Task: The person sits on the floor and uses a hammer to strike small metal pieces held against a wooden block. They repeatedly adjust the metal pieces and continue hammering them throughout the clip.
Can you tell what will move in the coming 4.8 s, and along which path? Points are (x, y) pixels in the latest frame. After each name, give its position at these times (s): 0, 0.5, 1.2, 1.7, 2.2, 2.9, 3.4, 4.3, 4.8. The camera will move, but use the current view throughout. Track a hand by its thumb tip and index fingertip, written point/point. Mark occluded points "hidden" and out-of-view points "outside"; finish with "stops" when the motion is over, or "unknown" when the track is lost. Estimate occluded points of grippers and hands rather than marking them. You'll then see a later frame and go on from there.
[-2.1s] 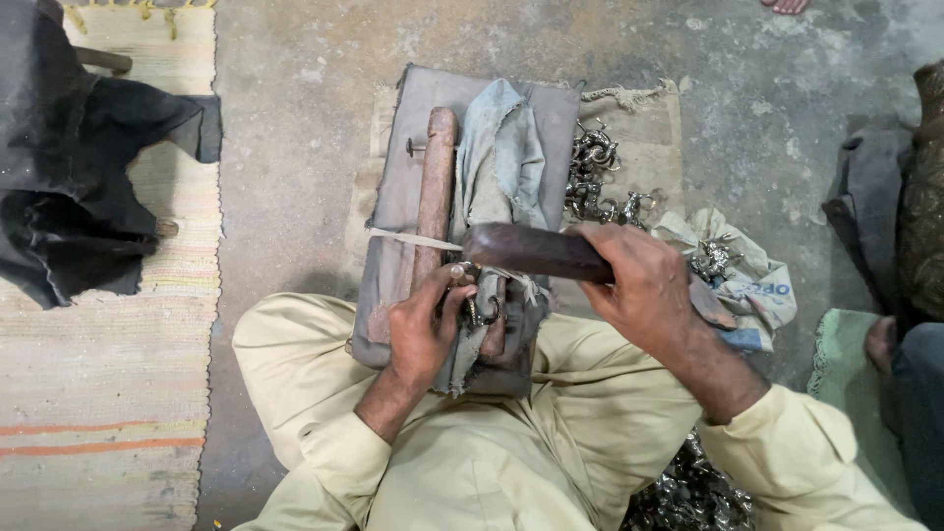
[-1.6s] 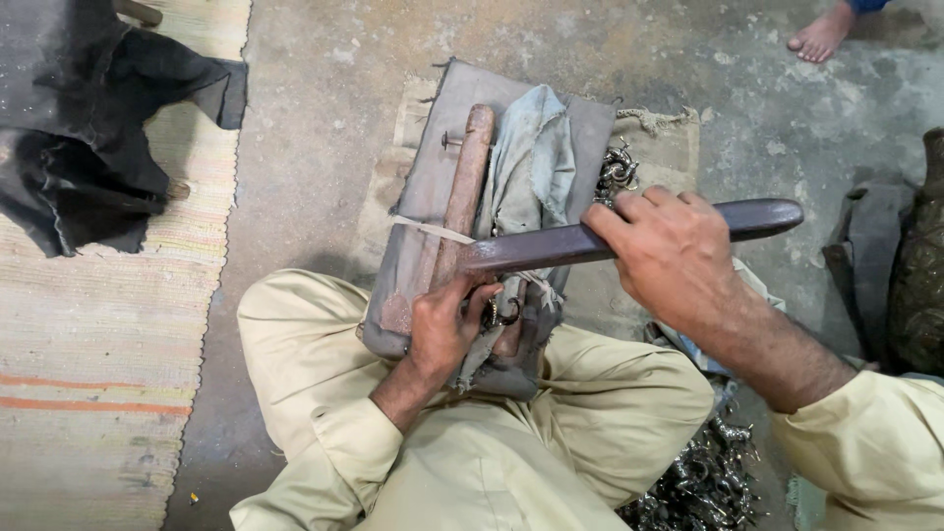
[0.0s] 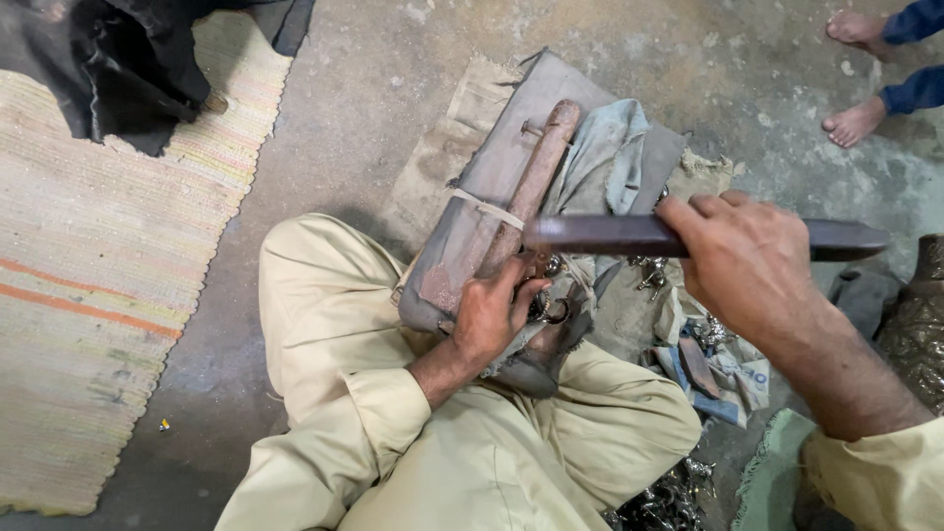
dark wooden mallet stick: (702, 237) (692, 234) (688, 242) (649, 238) (713, 243) (676, 225) (670, 223) (594, 320) (676, 299)
small rusty chisel: hidden hidden (525, 266) (535, 274) (533, 268) (529, 260) (528, 263) (531, 235) (547, 263)
left hand: (537, 282)/(531, 260) (538, 280)/(520, 266) (531, 280)/(516, 270) (521, 286)/(531, 266) (524, 281)/(526, 268) (523, 278)/(526, 254) (523, 281)/(525, 253) (535, 261)/(534, 222) (527, 272)/(551, 246)
right hand: (683, 251)/(667, 214) (679, 235)/(655, 213) (673, 245)/(648, 219) (661, 247)/(659, 215) (688, 248)/(671, 223) (675, 238)/(669, 207) (670, 245)/(664, 213) (563, 326)/(566, 322) (676, 305)/(688, 275)

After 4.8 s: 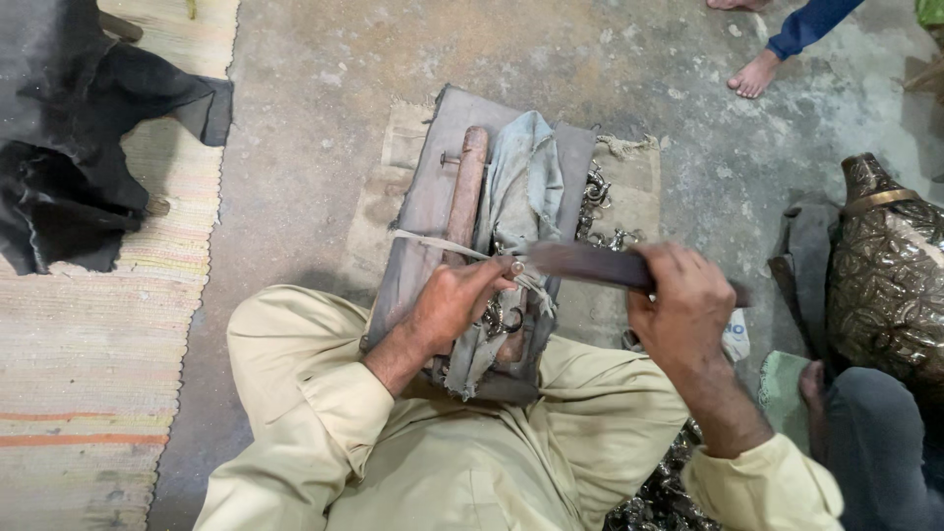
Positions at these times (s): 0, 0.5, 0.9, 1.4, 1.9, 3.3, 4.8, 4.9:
dark wooden mallet stick: (634, 273) (653, 253) (657, 247) (649, 227) (647, 233) (651, 189) (644, 252) (620, 258)
small rusty chisel: (510, 271) (511, 261) (510, 257) (512, 258) (516, 258) (517, 243) (513, 250) (497, 238)
left hand: (495, 284)/(510, 254) (501, 278)/(511, 250) (508, 276)/(513, 250) (512, 273)/(515, 245) (516, 276)/(517, 244) (517, 263)/(515, 235) (515, 270)/(512, 238) (504, 265)/(500, 234)
right hand: (636, 278)/(637, 248) (646, 268)/(642, 230) (647, 258)/(642, 227) (648, 246)/(652, 214) (642, 240)/(646, 214) (639, 221)/(656, 204) (640, 270)/(624, 238) (621, 282)/(630, 267)

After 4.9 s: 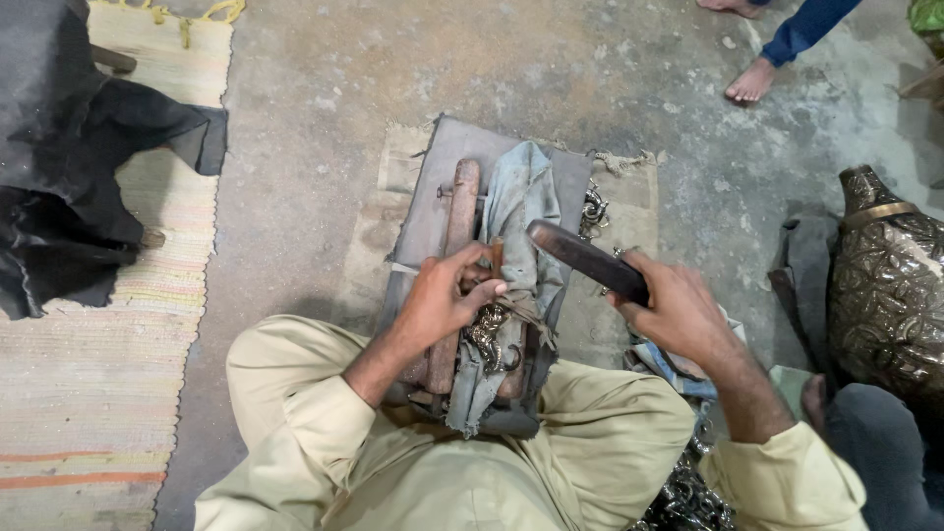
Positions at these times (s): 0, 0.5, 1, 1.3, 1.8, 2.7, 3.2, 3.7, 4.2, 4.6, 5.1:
dark wooden mallet stick: (619, 279) (533, 330) (556, 314) (565, 327) (629, 308) (639, 307) (653, 293) (642, 318) (632, 321) (616, 318) (609, 309)
small rusty chisel: (496, 263) (480, 278) (477, 262) (505, 266) (529, 281) (527, 288) (531, 289) (528, 291) (508, 283) (504, 291) (488, 295)
left hand: (503, 290)/(498, 258) (480, 304)/(479, 272) (479, 285)/(477, 257) (503, 289)/(507, 252) (517, 304)/(526, 271) (509, 310)/(526, 278) (517, 311)/(529, 281) (511, 310)/(527, 284) (504, 303)/(515, 273) (491, 308)/(505, 281) (452, 307)/(488, 283)
right hand: (621, 304)/(630, 288) (502, 356)/(514, 364) (525, 318)/(531, 331) (541, 335)/(544, 332) (603, 322)/(622, 311) (634, 318)/(638, 289) (632, 307)/(650, 293) (637, 334)/(642, 300) (620, 331)/(629, 302) (605, 333)/(611, 292) (601, 323)/(604, 283)

